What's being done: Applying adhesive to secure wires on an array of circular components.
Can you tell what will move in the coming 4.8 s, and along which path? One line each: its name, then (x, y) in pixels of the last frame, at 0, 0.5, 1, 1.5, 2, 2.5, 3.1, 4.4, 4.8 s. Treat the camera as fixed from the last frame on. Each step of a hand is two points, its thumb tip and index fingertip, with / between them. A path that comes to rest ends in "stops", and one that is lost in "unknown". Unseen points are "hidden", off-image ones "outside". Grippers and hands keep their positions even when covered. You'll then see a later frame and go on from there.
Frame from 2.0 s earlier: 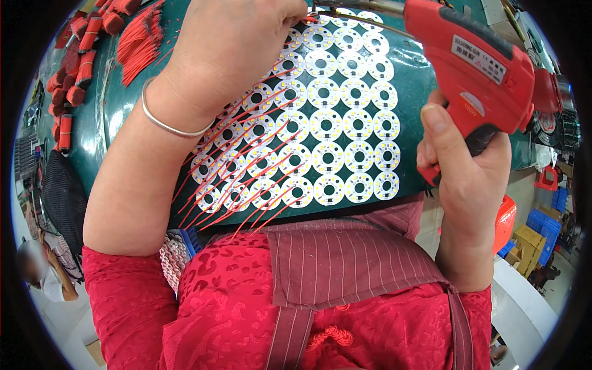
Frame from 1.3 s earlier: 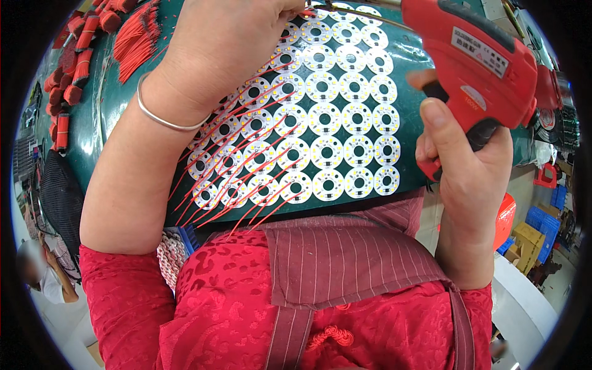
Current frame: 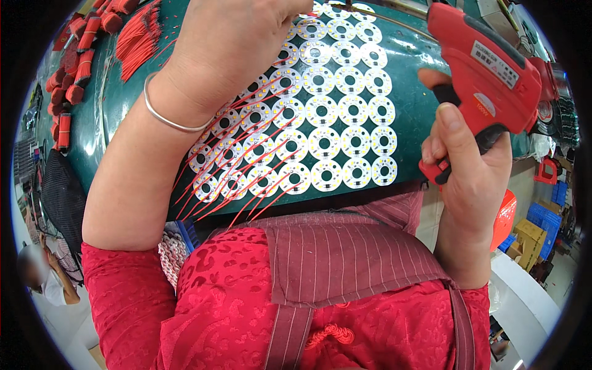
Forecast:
red soldering gun: (481, 71) (477, 72) (469, 69) (488, 75) (491, 99) (481, 101) (469, 95) (486, 108) (488, 112)
small bunch of red wires: (309, 14) (308, 17) (308, 18) (309, 18) (309, 24) (309, 31) (308, 34) (308, 31) (321, 39)
left hand: (288, 11)/(293, 17) (296, 16)/(299, 16) (301, 18)/(302, 19) (291, 20)/(295, 19) outside (291, 21)/(301, 25) (293, 24)/(301, 28) (300, 24)/(302, 24) (308, 26)/(314, 30)
right hand: (447, 105)/(446, 76) (443, 109)/(442, 83) (435, 105)/(435, 76) (452, 105)/(448, 77) (454, 130)/(453, 92) (443, 136)/(442, 100) (431, 136)/(430, 110) (444, 144)/(445, 102) (447, 147)/(447, 106)

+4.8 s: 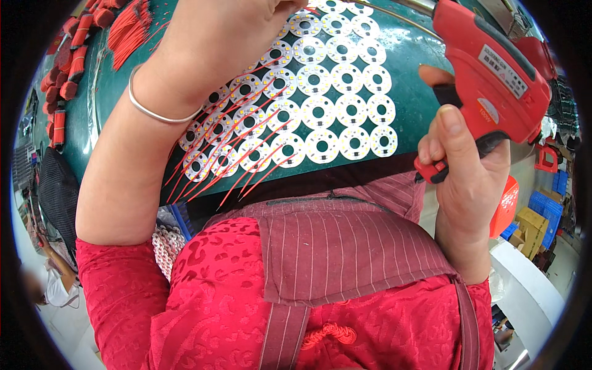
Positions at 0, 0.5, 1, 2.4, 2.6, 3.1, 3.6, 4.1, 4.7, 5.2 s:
red soldering gun: (487, 74) (475, 74) (469, 74) (474, 104) (472, 103) (471, 104) (485, 114) (491, 127) (483, 128) (468, 122)
small bunch of red wires: (309, 9) (306, 12) (305, 12) (298, 27) (295, 27) (294, 25) (292, 24) (309, 21) (309, 33) (308, 33)
left hand: outside/(301, 1) (284, 6)/(290, 7) (292, 6)/(298, 8) (283, 18)/(286, 21) (280, 17)/(284, 21) (279, 16)/(280, 19) (280, 15)/(280, 16) (292, 10)/(293, 11) (293, 23)/(301, 25) (295, 27)/(304, 31)
right hand: (448, 110)/(445, 72) (433, 115)/(433, 87) (424, 116)/(426, 91) (430, 141)/(431, 107) (431, 139)/(431, 102) (420, 142)/(425, 113) (438, 149)/(441, 102) (444, 155)/(451, 108) (438, 163)/(442, 123) (426, 156)/(426, 128)

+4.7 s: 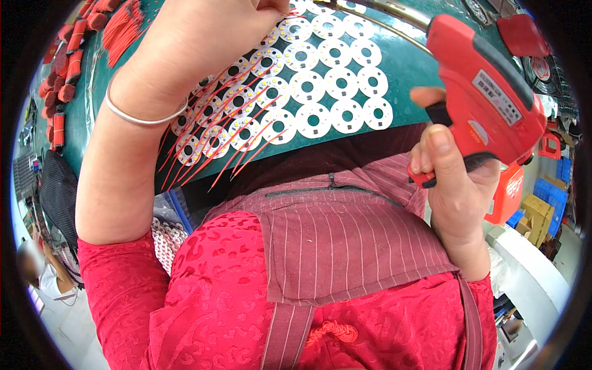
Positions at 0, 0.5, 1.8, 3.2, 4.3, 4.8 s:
red soldering gun: (479, 92) (463, 88) (475, 110) (457, 107) (458, 108) (479, 121)
small bunch of red wires: (292, 13) (292, 13) (281, 24) (285, 30) stops
left hand: (277, 5)/(284, 6) (278, 8)/(288, 12) (258, 26)/(266, 27) (272, 31)/(274, 28) (274, 29)/(273, 27) (266, 30)/(270, 25)
right hand: (435, 131)/(436, 91) (422, 125)/(421, 98) (433, 146)/(433, 105) (412, 147)/(412, 125) (412, 149)/(414, 122) (435, 151)/(436, 111)

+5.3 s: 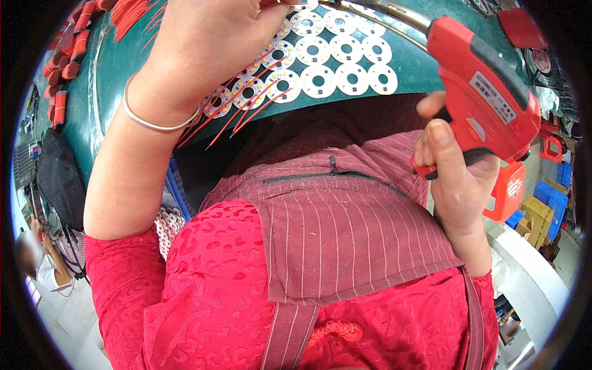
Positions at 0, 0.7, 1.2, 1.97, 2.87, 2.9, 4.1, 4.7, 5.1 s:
red soldering gun: (475, 92) (468, 91) (482, 92) (487, 17) (467, 2) (468, 4) (477, 5) (479, 5) (484, 14)
small bunch of red wires: hidden hidden hidden hidden hidden hidden (129, 0) (134, 8) (275, 14)
left hand: (282, 1)/(291, 1) (283, 1)/(288, 4) (285, 4)/(289, 7) outside (134, 24)/(135, 25) (134, 24)/(135, 25) (124, 15)/(131, 5) (126, 13)/(131, 4) (232, 14)/(254, 3)
right hand: (441, 123)/(438, 102) (434, 122)/(432, 91) (443, 121)/(443, 91) (487, 37)/(468, 10) (469, 21)/(448, 2) (470, 21)/(448, 1) (474, 15)/(455, 2) (480, 23)/outside (484, 29)/(459, 1)

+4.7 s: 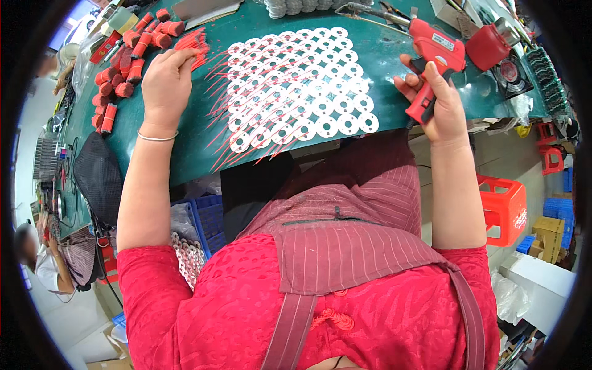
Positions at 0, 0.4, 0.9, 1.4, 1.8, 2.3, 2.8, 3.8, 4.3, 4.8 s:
red soldering gun: (433, 49) (436, 55) (443, 62) (436, 119) (431, 133) (424, 131) (424, 132) (435, 135) (440, 137) (432, 142)
small bunch of red wires: (197, 55) (301, 82) (319, 90) (314, 92) (315, 94) (316, 97) (316, 95) (315, 89) (326, 98) (324, 101)
left hand: (191, 57)/(195, 51) (276, 79)/(289, 74) (304, 91)/(322, 88) (306, 96)/(315, 91) (304, 94)/(310, 91) (300, 96)/(311, 92) (305, 95)/(311, 93) (303, 81)/(310, 78) (320, 97)/(327, 93) (318, 98)/(320, 97)
right hand: (434, 64)/(418, 51) (436, 68)/(419, 51) (436, 74)/(421, 54) (422, 147)/(423, 112) (409, 168)/(411, 140) (405, 164)/(411, 127) (400, 169)/(402, 139) (411, 166)/(415, 132) (419, 166)/(422, 134) (410, 174)/(408, 166)

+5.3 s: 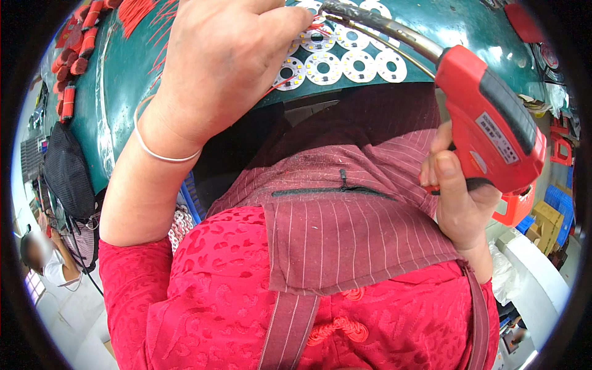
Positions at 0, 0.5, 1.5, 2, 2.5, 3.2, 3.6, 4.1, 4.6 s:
red soldering gun: (479, 117) (492, 122) (488, 142) (473, 136) (487, 141) (492, 153) (488, 153) (484, 153) (494, 156)
small bunch of red wires: (315, 28) (311, 27) (309, 48) (310, 49) (310, 47) (321, 51) stops
left hand: (297, 23)/(302, 21) (305, 24)/(301, 22) (294, 43)/(299, 42) (296, 44)/(305, 41) (296, 43)/(300, 39) (307, 44)/(318, 42) (308, 51)/(308, 52) (317, 53)/(316, 51) (316, 53)/(314, 51)
right hand: (443, 154)/(440, 148) (444, 162)/(460, 114) (439, 177)/(454, 142) (436, 172)/(455, 115) (443, 175)/(445, 154) (453, 182)/(452, 158) (441, 188)/(451, 154) (444, 187)/(462, 134) (449, 181)/(455, 154)

